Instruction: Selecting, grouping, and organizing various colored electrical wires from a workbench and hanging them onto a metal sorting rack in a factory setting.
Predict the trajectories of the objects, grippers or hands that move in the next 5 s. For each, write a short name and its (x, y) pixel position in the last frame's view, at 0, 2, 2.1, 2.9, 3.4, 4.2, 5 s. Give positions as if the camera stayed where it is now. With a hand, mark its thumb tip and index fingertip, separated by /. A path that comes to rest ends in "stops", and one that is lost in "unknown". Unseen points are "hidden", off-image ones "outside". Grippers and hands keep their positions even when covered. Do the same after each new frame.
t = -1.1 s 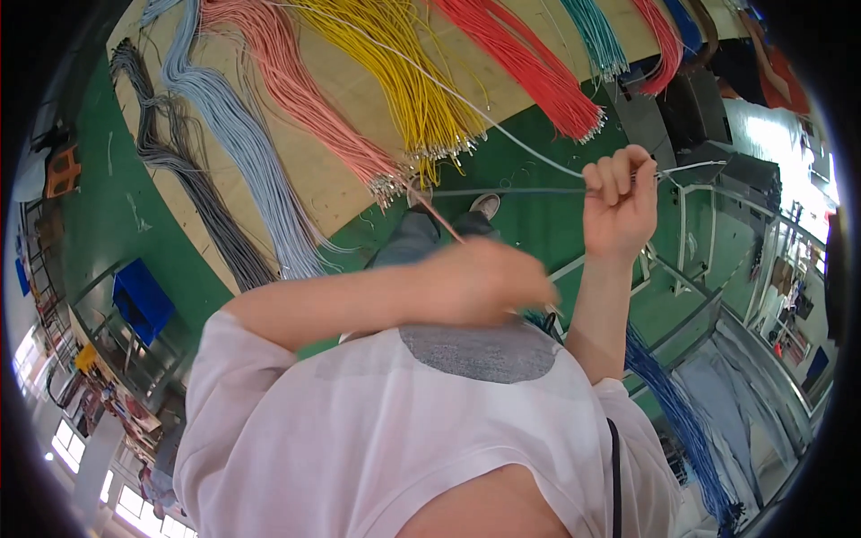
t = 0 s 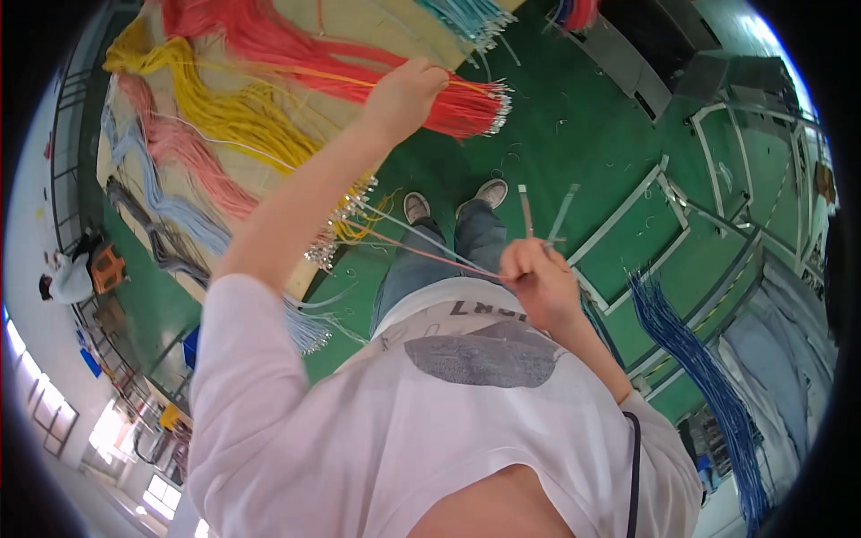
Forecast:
bunch of mixed-color wires: (482, 272) (550, 114) (549, 113) outside outside outside outside
left hand: (430, 90)/(431, 84) outside outside outside outside outside outside
right hand: (526, 251)/(526, 274) (583, 104)/(574, 121) (582, 102)/(573, 119) outside outside outside outside

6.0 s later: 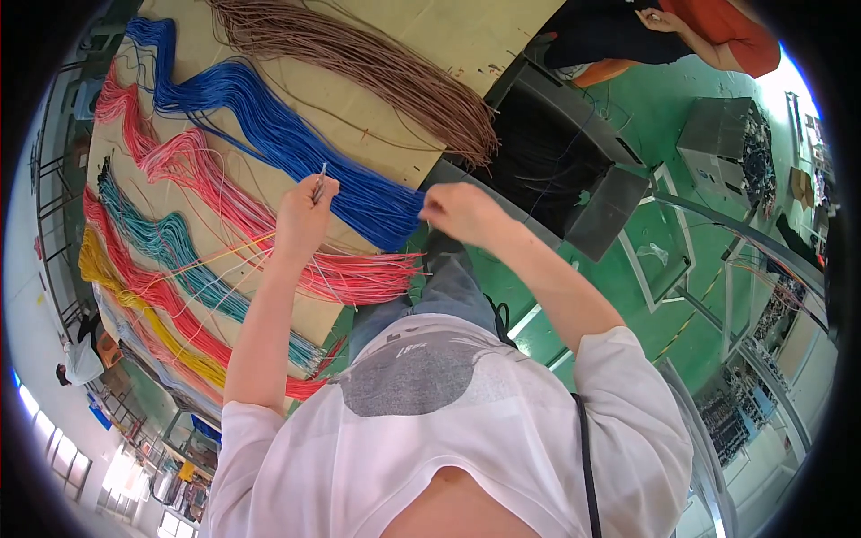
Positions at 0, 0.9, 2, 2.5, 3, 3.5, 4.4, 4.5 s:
bunch of mixed-color wires: (277, 239) (362, 244) (391, 338) (386, 355) (359, 388) (353, 380) (332, 354) (335, 347)
left hand: (336, 183)/(335, 191) (405, 214)/(400, 241) (457, 325)/(456, 319) (458, 317)/(480, 292) (422, 401)/(430, 382) (424, 362)/(437, 329) (397, 382)/(342, 265) (402, 387)/(377, 257)
right hand: (430, 210)/(432, 206) (509, 227)/(512, 222) (625, 355)/(633, 330) (367, 423)/(314, 388) (320, 383)/(278, 348) (332, 468)/(272, 402) (329, 375)/(288, 361) (327, 373)/(291, 358)

